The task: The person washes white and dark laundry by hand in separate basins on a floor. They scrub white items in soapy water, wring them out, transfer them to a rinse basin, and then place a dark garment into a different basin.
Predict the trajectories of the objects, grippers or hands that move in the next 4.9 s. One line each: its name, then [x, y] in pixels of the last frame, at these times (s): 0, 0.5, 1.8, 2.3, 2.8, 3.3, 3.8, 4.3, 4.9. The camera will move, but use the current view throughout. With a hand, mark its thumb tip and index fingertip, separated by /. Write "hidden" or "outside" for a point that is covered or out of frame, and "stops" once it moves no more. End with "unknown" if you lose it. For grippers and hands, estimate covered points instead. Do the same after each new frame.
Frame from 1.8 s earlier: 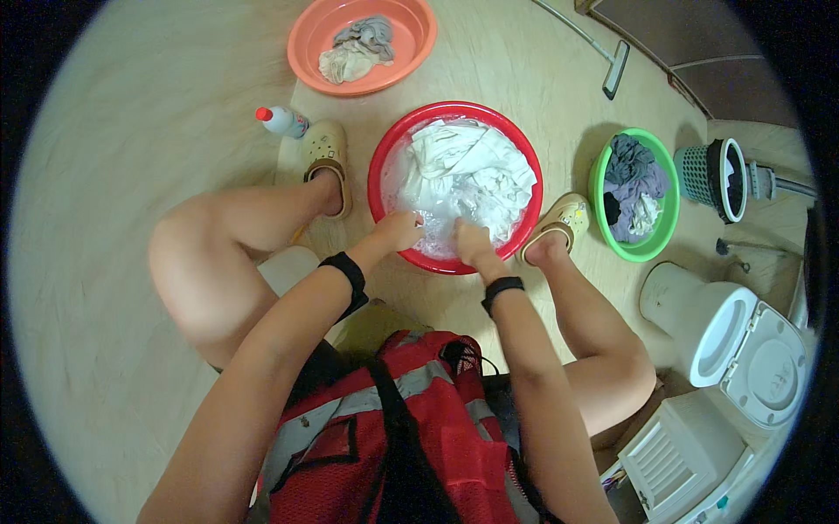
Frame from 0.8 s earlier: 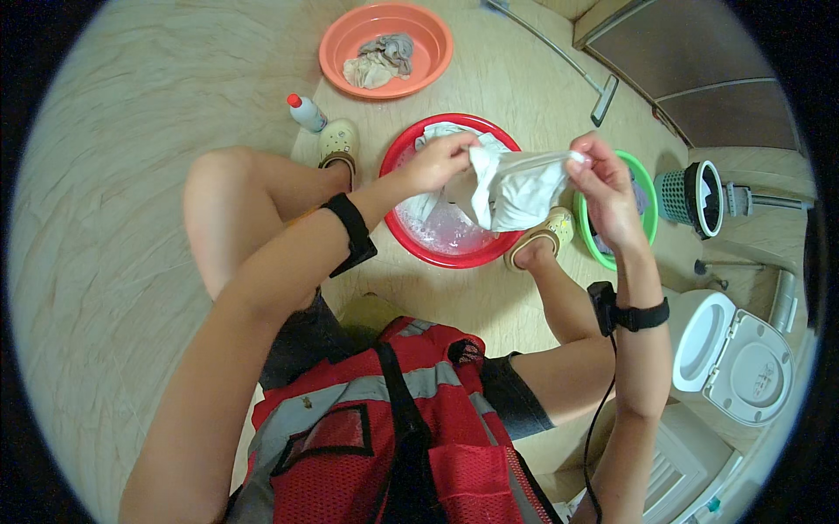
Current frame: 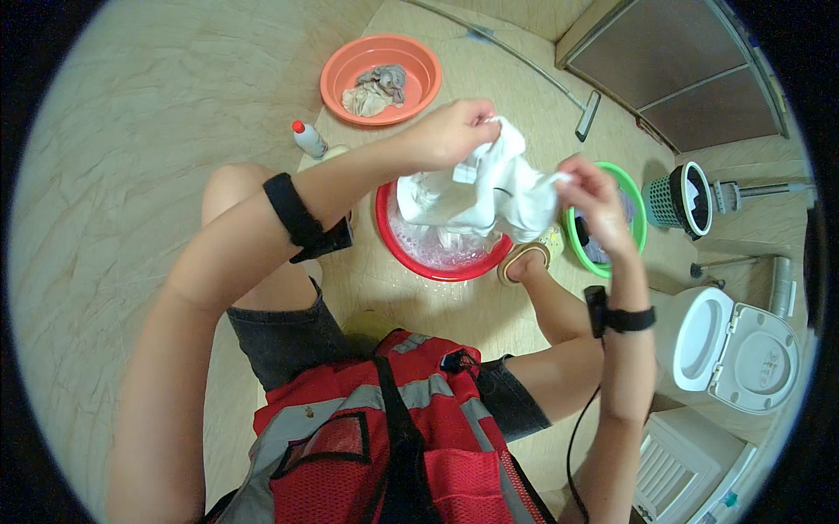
white shirt with dark trim: [488, 187] [463, 204] [526, 140] [466, 203] [438, 229] [434, 235] [437, 223] [434, 241] [451, 211]
left hand: [495, 130]/[489, 136] [496, 177]/[490, 168] unknown
right hand: [558, 185]/[557, 181] [494, 196]/[497, 189] [767, 151]/[757, 138] [537, 175]/[540, 184] [441, 258]/[456, 221] [445, 264]/[442, 264] [453, 225]/[463, 209] [432, 250]/[431, 246] [508, 214]/[506, 206]

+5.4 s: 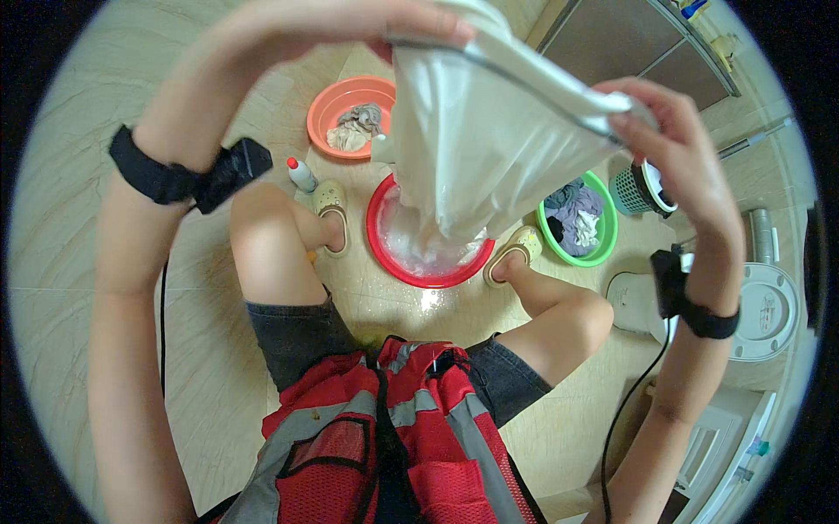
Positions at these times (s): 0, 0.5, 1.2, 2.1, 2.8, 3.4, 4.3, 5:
white shirt with dark trim: [478, 138] [477, 99] [404, 225] [403, 229] [402, 238] [403, 250] [439, 226] [460, 211]
left hand: [465, 6]/[453, 18] outside [383, 242]/[387, 223] [386, 232]/[390, 220] [387, 224]/[391, 218] [389, 248]/[385, 243] [384, 68]/[366, 85] [449, 136]/[466, 150]
right hand: [611, 100]/[590, 75] [720, 64]/[689, 31] [417, 257]/[409, 231] [408, 245]/[417, 225] [413, 235]/[423, 228] [401, 267]/[407, 265] [527, 164]/[525, 160] [522, 125]/[511, 135]

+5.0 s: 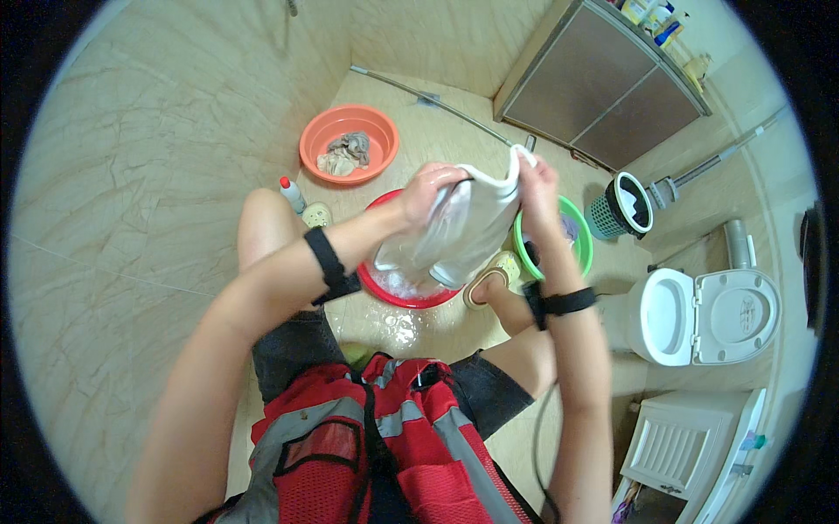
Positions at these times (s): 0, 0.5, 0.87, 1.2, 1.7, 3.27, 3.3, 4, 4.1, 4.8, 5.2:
white shirt with dark trim: [459, 229] [414, 254] [430, 233] [449, 220] [446, 227] [405, 266] [402, 268] [396, 287] [398, 287] [410, 247] [418, 220]
left hand: [454, 165]/[467, 178] [434, 193]/[444, 202] [415, 205]/[423, 209] [406, 208]/[432, 181] [403, 222]/[425, 198] [388, 251]/[391, 242] [384, 255]/[389, 245] [378, 290]/[375, 288] [381, 282]/[378, 282] [377, 211]/[378, 212] [385, 171]/[392, 177]
right hand: [514, 157]/[505, 165] [433, 191]/[432, 210] [488, 196]/[477, 207] [513, 205]/[512, 206] [499, 197]/[491, 205] [428, 260]/[442, 250] [423, 267]/[435, 250] [414, 299]/[415, 300] [419, 294]/[420, 292] [465, 246]/[460, 240] [484, 211]/[476, 214]

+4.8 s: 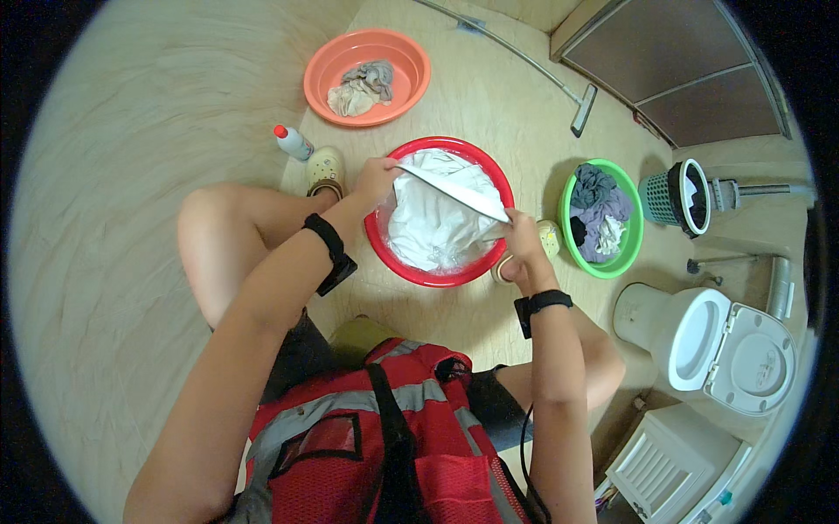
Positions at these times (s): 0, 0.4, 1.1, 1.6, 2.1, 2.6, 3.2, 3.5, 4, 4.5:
white shirt with dark trim: [439, 219] [450, 205] [431, 235] [421, 234] [425, 231] [420, 240] [461, 214] [502, 180] [596, 180] [503, 145]
left hand: [401, 171]/[403, 171] [408, 134]/[420, 141] [416, 205]/[410, 190] [406, 244]/[408, 229] [406, 219]/[409, 210] [413, 226]/[415, 222] [470, 187]/[487, 162] [498, 206]/[479, 117] [481, 174]/[474, 159] [524, 110]/[523, 100]
right hand: [507, 224]/[501, 214] [539, 205]/[528, 204] [464, 219]/[477, 226] [426, 252]/[430, 241] [439, 232]/[449, 220] [435, 251]/[435, 245] [456, 197]/[474, 169] [519, 154]/[520, 143] [704, 188]/[689, 169] [551, 147]/[540, 130]

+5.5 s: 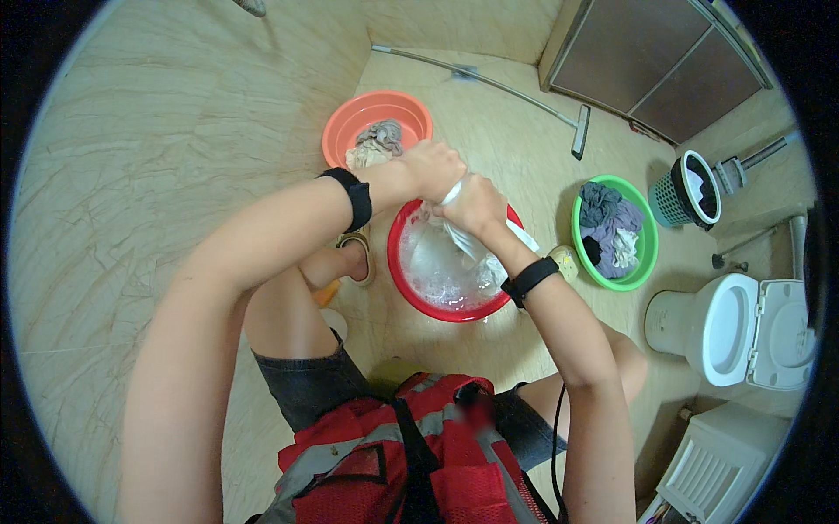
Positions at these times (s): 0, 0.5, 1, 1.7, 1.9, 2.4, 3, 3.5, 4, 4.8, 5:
white shirt with dark trim: [456, 216] [474, 210] [469, 242] [458, 220] [472, 206] [477, 157] [469, 171] [470, 149] [469, 152] [459, 150] [452, 146]
left hand: [445, 188]/[441, 179] [456, 197]/[499, 151] [464, 194]/[493, 185] [437, 202]/[441, 192] [453, 204]/[468, 164] [486, 230]/[494, 180] [495, 215]/[498, 176] [509, 177]/[494, 144] [516, 173]/[502, 152] [484, 184]/[476, 154] [476, 159]/[469, 147]
right hand: [438, 211]/[458, 195] [456, 212]/[446, 173] [440, 230]/[436, 208] [443, 220]/[458, 206] [456, 211]/[467, 201] [448, 167]/[451, 141] [447, 169]/[454, 135] [436, 222]/[458, 179] [465, 184]/[477, 174] [447, 211]/[455, 183] [459, 216]/[462, 204]

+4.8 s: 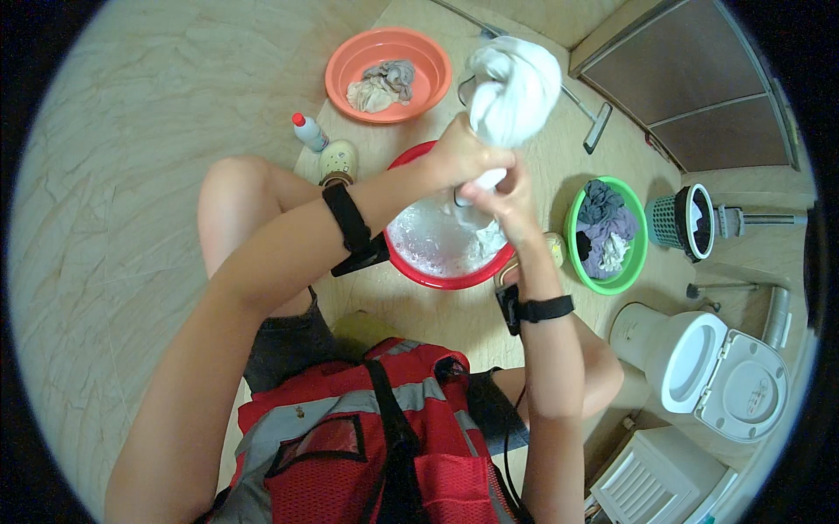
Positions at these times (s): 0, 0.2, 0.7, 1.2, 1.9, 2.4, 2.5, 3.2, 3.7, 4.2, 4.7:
white shirt with dark trim: [505, 115] [491, 109] [474, 146] [431, 126] [475, 150] [408, 66] [359, 47] [390, 72] stops
left hand: [513, 158]/[510, 122] [513, 129]/[506, 113] [492, 115]/[498, 121] [482, 132]/[482, 137] [476, 179]/[475, 154] [440, 44]/[425, 46] [407, 34]/[396, 32] [383, 112]/[376, 105] [391, 139]/[383, 131] [412, 235]/[409, 226] [407, 230]/[404, 195]
right hand: [468, 178]/[481, 148] [471, 182]/[476, 171] [517, 165]/[556, 123] [489, 177]/[500, 144] [436, 210]/[435, 190] [495, 217]/[497, 218] [484, 217]/[485, 217] [505, 423]/[519, 386] [488, 455]/[509, 416] [458, 274]/[462, 260] [431, 263]/[439, 246]

